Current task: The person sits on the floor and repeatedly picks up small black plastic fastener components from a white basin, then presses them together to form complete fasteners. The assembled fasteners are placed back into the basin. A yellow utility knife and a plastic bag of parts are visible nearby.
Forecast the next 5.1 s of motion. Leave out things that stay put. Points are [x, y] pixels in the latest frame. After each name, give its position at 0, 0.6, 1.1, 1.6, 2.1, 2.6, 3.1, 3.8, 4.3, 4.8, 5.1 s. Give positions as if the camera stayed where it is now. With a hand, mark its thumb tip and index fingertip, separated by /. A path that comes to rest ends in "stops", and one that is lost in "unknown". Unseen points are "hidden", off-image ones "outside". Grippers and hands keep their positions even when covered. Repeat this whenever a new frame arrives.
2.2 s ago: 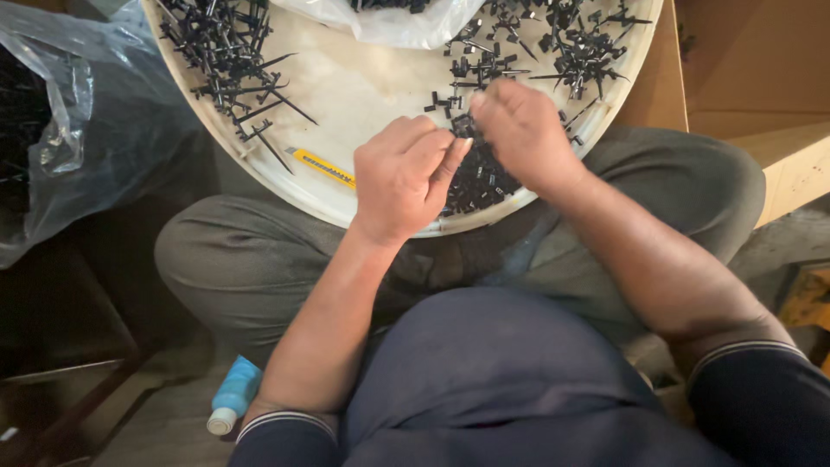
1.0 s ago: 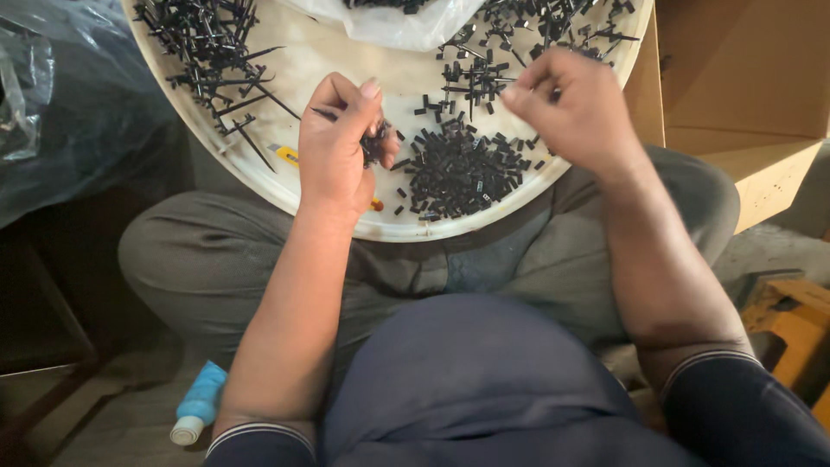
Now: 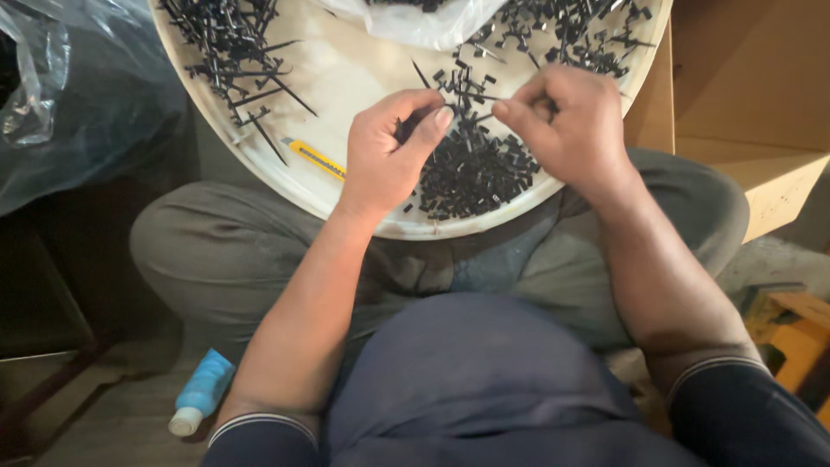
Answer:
bunch of black plastic stems: [407, 128] hidden hidden hidden [421, 139] [410, 142] [394, 135] [373, 126] [392, 103] [404, 133] [417, 161]
black plastic sprue with caps: [462, 101] [459, 141] [475, 127] [472, 127] [462, 128] [460, 114] hidden hidden hidden hidden hidden
left hand: [447, 114]/[443, 101] [455, 163]/[463, 135] [468, 140]/[457, 137] [472, 135]/[461, 124] [455, 120]/[442, 132] [452, 122]/[440, 127] [479, 138]/[451, 145] [357, 81]/[364, 97] [417, 89]/[404, 79] [438, 109]/[429, 104] [457, 137]/[447, 135]
right hand: [499, 108]/[525, 107] [465, 148]/[490, 149] [495, 127]/[485, 113] [519, 94]/[510, 105] [473, 145]/[492, 137] [504, 124]/[492, 113] [500, 97]/[507, 119] [526, 115]/[525, 132] [551, 61]/[530, 92] [508, 96]/[497, 91] [471, 128]/[483, 119]

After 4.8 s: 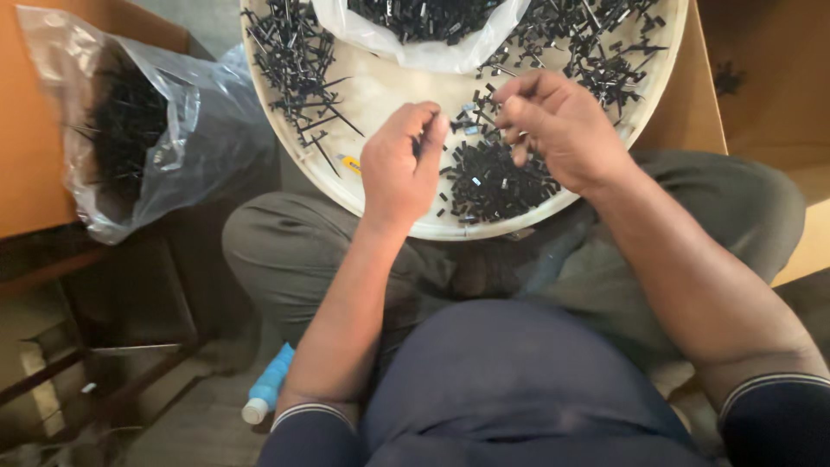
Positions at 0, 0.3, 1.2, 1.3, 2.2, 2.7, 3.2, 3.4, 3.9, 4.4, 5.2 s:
bunch of black plastic stems: [418, 140] [432, 163] hidden hidden hidden hidden hidden hidden hidden hidden hidden
left hand: [444, 118]/[438, 115] [463, 141]/[458, 140] [453, 173]/[448, 166] [454, 177]/[450, 170] [452, 175]/[439, 181] [433, 151]/[436, 159] [463, 190]/[459, 182] [476, 207]/[472, 199] [459, 177]/[454, 175] [455, 182]/[441, 186] [429, 162]/[424, 164]
right hand: [509, 104]/[502, 101] [483, 135]/[496, 126] [471, 147]/[467, 160] [462, 156]/[459, 169] [468, 164]/[476, 177] [492, 130]/[487, 137] [468, 163]/[464, 176] [467, 166]/[466, 179] [472, 151]/[470, 153] [463, 170]/[467, 173] [449, 158]/[450, 182]

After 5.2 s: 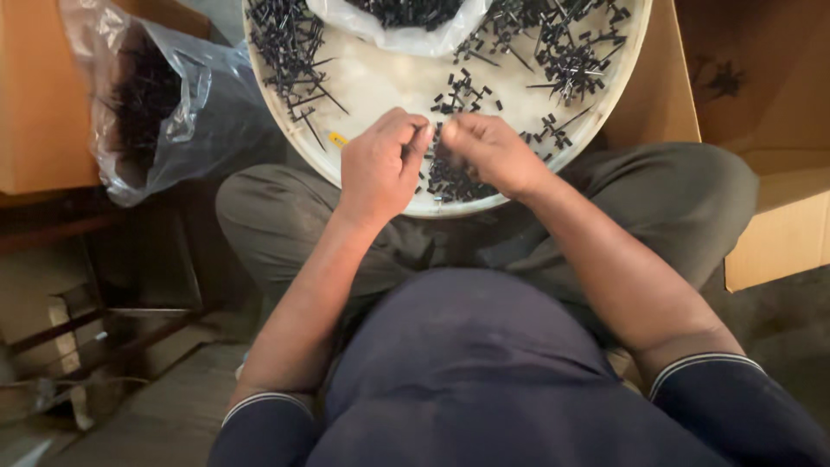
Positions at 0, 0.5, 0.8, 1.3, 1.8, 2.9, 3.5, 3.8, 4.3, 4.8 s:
bunch of black plastic stems: hidden [367, 159] [377, 164] [413, 201] hidden [427, 185] hidden hidden hidden hidden
left hand: [429, 131]/[424, 133] [351, 122]/[358, 127] [369, 129]/[378, 146] [412, 161]/[422, 164] [397, 145]/[407, 154] [425, 149]/[430, 156] [463, 132]/[465, 130] [490, 125]/[486, 126] [493, 114]/[489, 109] [491, 123]/[485, 117]
right hand: [452, 129]/[454, 155] [485, 106]/[484, 114] [503, 92]/[515, 84] [526, 82]/[517, 74] [539, 94]/[538, 101] [520, 83]/[536, 57] [522, 129]/[519, 117] [501, 153]/[501, 133] [508, 123]/[511, 104] [516, 87]/[513, 101]

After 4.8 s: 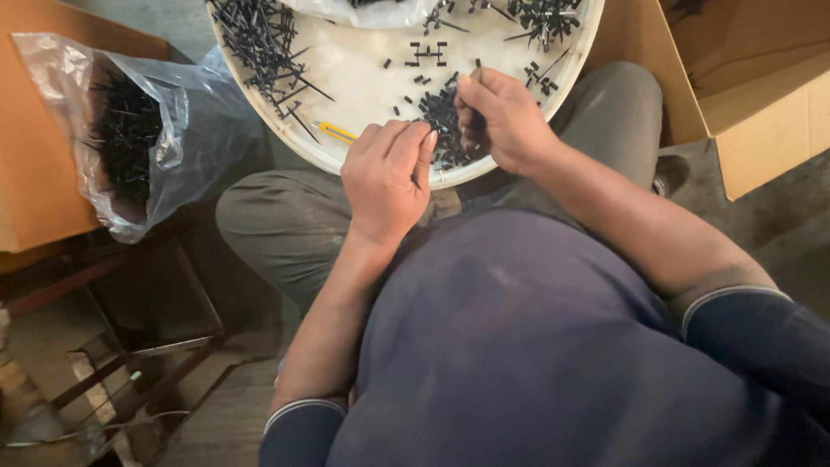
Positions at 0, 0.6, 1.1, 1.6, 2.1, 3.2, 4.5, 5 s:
bunch of black plastic stems: hidden hidden [381, 146] hidden hidden [383, 151] [404, 133] [424, 130]
small branched black plastic sprue: [427, 54] [427, 54] [427, 54] [427, 54] [427, 54] [427, 54] [441, 115] [440, 109]
left hand: [436, 134]/[428, 129] [435, 137]/[428, 139] [409, 117]/[409, 147] [435, 133]/[419, 144] [434, 135]/[421, 136] [363, 119]/[377, 117] [429, 123]/[420, 136] [452, 109]/[439, 113]
right hand: [462, 89]/[462, 104] [446, 147]/[453, 143] [462, 108]/[474, 109] [445, 128]/[455, 126] [460, 130]/[454, 141] [494, 86]/[486, 92] [448, 127]/[452, 127] [484, 92]/[479, 109]

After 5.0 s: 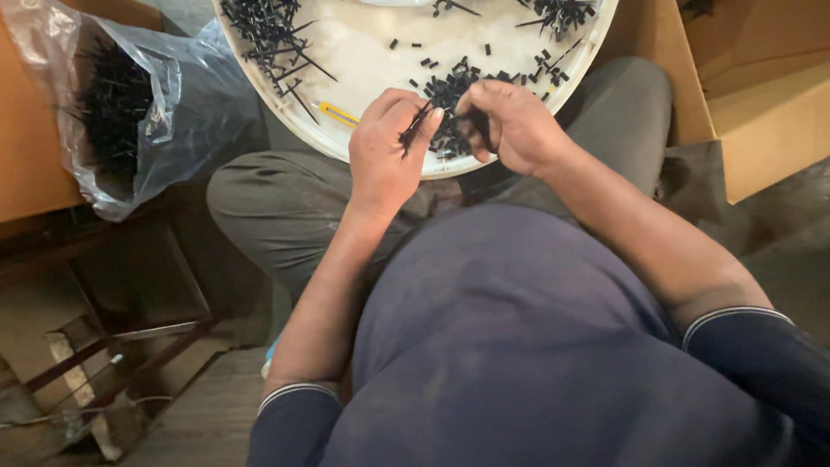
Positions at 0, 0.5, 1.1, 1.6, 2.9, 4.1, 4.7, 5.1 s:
bunch of black plastic stems: [410, 134] [393, 117] [415, 136] [394, 132] hidden hidden hidden hidden
small branched black plastic sprue: [425, 114] [397, 102] [441, 111] [401, 106] hidden hidden hidden hidden
long-stemmed black plastic sprue: [551, 66] [551, 66] [551, 66] [551, 66] [551, 66] [561, 80] [535, 98] [566, 81]
left hand: [440, 113]/[426, 117] [420, 96]/[420, 120] [447, 123]/[444, 121] [424, 111]/[424, 119] [430, 121]/[416, 132] [253, 38]/[261, 33] outside/[380, 401] [437, 354]/[435, 278]
right hand: [474, 93]/[468, 111] [460, 122]/[478, 119] [467, 91]/[451, 111] [466, 108]/[456, 97] [438, 147]/[446, 143] [565, 85]/[577, 77] [534, 96]/[541, 88] [546, 90]/[562, 66]

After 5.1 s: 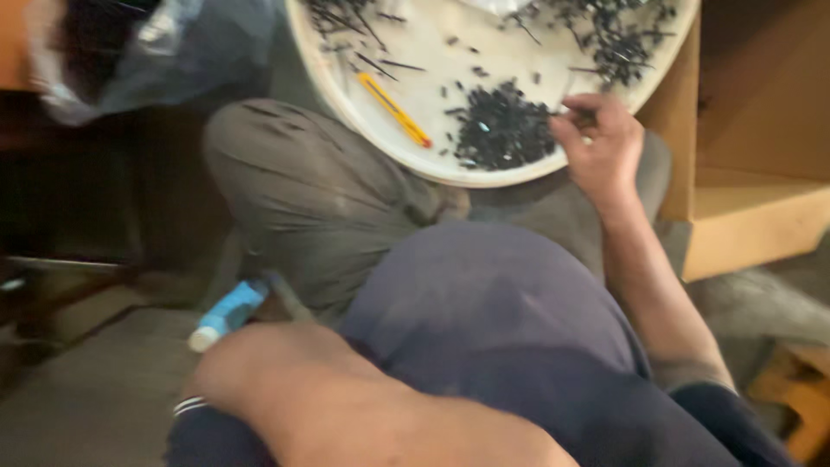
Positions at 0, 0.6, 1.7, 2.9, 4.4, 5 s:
long-stemmed black plastic sprue: [577, 119] [491, 150] [480, 143] [481, 156] hidden hidden
black plastic sprue with caps: hidden hidden hidden hidden [482, 45] [468, 149]
left hand: [518, 407]/[505, 318] [483, 150]/[474, 148] [480, 148]/[474, 141] [486, 159]/[472, 159] [407, 116]/[414, 131] [468, 155]/[456, 154]
right hand: [547, 122]/[566, 102] [491, 172]/[505, 135] [492, 133]/[487, 143] [484, 127]/[484, 147] [497, 57]/[502, 51] [484, 157]/[481, 148]

